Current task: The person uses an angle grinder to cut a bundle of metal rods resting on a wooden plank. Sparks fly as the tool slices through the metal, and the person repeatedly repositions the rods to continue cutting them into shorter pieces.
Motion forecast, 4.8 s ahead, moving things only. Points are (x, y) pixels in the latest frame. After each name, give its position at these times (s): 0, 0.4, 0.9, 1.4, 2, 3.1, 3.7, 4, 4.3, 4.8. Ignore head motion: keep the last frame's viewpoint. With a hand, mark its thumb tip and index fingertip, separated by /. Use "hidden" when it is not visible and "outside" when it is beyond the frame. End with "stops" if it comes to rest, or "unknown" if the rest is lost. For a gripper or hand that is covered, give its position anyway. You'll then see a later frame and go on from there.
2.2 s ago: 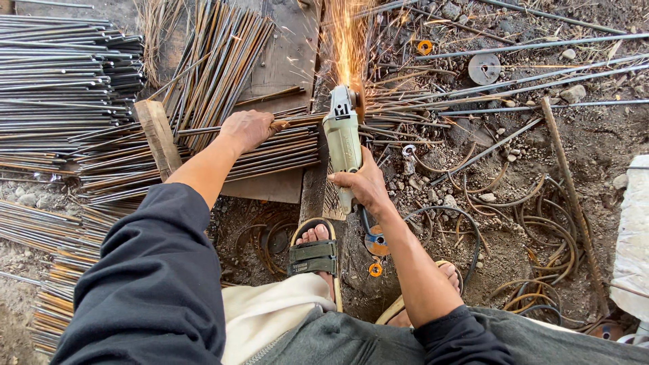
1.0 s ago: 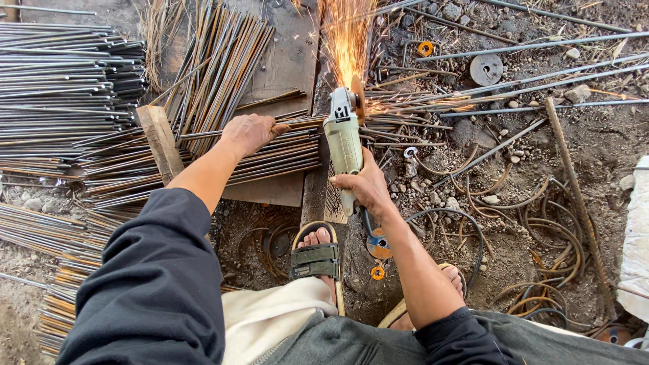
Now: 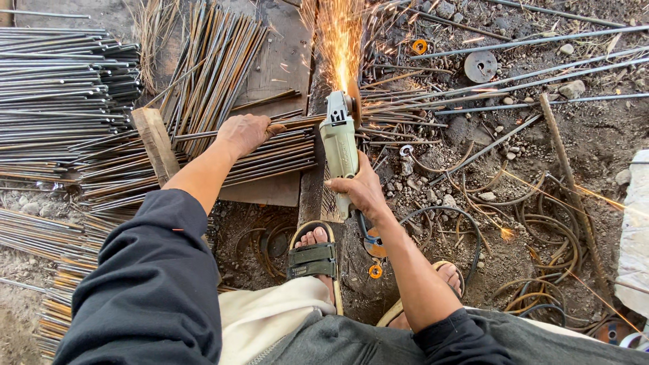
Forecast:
pale green angle grinder: (339, 142) (337, 136) (338, 138) (338, 136) (339, 140) (339, 136) (344, 147) (353, 128) (362, 115) (402, 115)
bundle of rusty metal rods: (259, 128) (258, 129) (259, 129) (260, 130) (259, 128) (262, 130) (258, 135) (221, 119) (204, 103) (210, 80)
left hand: (283, 132)/(262, 138) (283, 131)/(263, 138) (281, 133)/(263, 138) (283, 132)/(264, 138) (283, 132)/(264, 138) (283, 132)/(266, 139) (277, 135)/(262, 144) (233, 116)/(227, 128) (207, 97)/(206, 109) (205, 87)/(207, 89)
right hand: (323, 187)/(348, 155) (324, 177)/(349, 148) (323, 182)/(347, 152) (323, 179)/(348, 148) (322, 184)/(347, 151) (322, 178)/(346, 149) (331, 188)/(351, 158) (346, 178)/(355, 145) (359, 172)/(354, 137) (395, 180)/(396, 144)

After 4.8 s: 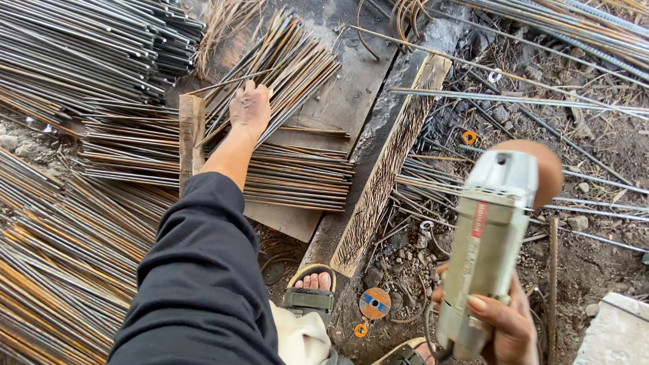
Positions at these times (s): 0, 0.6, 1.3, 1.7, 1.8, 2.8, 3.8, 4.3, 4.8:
pale green angle grinder: (491, 243) outside outside outside outside outside outside (603, 320) (565, 299)
bundle of rusty metal rods: (269, 91) (283, 102) stops
bundle of short metal rods: (446, 189) (446, 189) (452, 190) (457, 190) (455, 190) (460, 193) (320, 174) (252, 81) (261, 86)
left hand: (263, 97)/(263, 99) (440, 165)/(421, 167) (457, 206)/(462, 186) (459, 195)/(464, 190) (455, 193)/(462, 190) (466, 196)/(460, 196) (329, 178)/(320, 192) (252, 83)/(250, 91) (254, 95)/(256, 95)
right hand: (475, 310)/(468, 260) outside/(611, 336) outside outside outside outside outside/(578, 360) unknown

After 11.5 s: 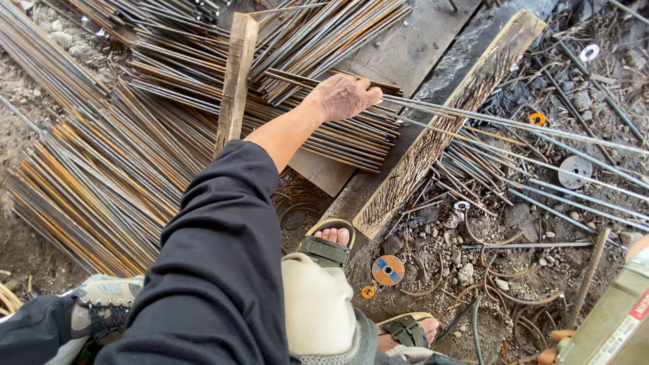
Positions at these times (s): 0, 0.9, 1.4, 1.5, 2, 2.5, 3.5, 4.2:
pale green angle grinder: hidden (622, 309) (470, 177) (452, 172) (447, 167) (437, 166) (443, 171) (438, 169)
bundle of long gray steel rods: (456, 114) (491, 139) (507, 150) (502, 146) (484, 147) (469, 144) (472, 144) (479, 144)
left hand: (373, 106)/(367, 102) (378, 128)/(357, 120) (379, 139)/(352, 132) (382, 138)/(352, 133) (376, 137)/(349, 130) stops

